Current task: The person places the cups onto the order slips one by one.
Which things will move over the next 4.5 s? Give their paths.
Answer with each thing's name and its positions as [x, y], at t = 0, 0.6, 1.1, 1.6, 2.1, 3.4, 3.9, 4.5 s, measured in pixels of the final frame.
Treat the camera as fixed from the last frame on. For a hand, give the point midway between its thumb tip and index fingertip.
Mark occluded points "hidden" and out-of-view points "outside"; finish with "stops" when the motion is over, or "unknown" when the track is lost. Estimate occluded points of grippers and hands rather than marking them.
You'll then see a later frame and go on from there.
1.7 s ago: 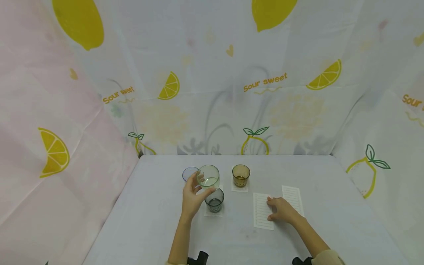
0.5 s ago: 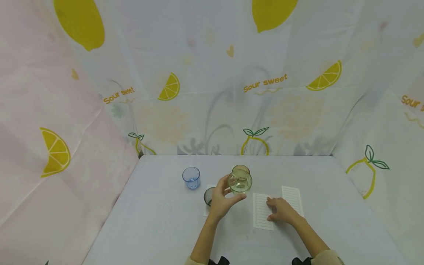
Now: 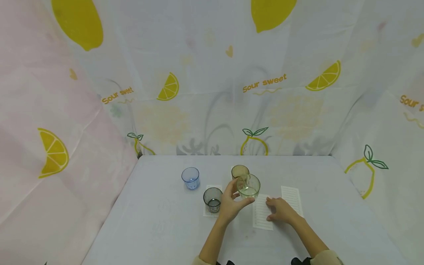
light green glass cup: [248, 188] [255, 194] [257, 198] [259, 199] [263, 200] [265, 204] stops
left hand: [244, 188] [250, 194] [253, 198] [255, 200] [259, 200] [260, 206] [260, 207] [257, 209]

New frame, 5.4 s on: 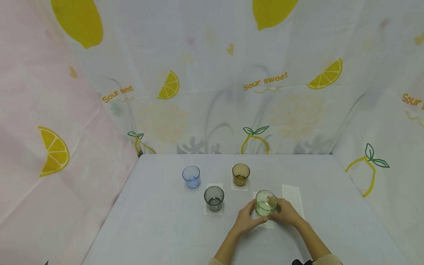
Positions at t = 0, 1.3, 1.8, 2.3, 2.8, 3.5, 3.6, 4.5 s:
left hand: [259, 209] [249, 197] [211, 181] [181, 176] [180, 177] [185, 178] stops
right hand: [264, 209] [265, 209] [272, 205] [294, 199] unknown

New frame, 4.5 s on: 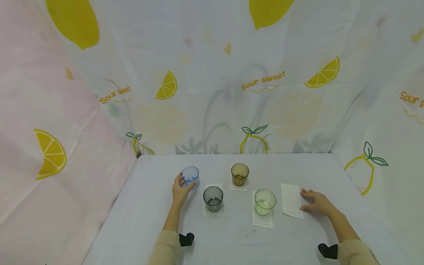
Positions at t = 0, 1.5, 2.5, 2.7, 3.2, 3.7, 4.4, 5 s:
blue glass cup: [190, 177] [192, 173] [212, 158] [218, 157] [240, 159] [260, 164] [289, 179] [300, 187]
left hand: [185, 178] [187, 172] [206, 158] [212, 156] [234, 158] [255, 164] [285, 178] [296, 186]

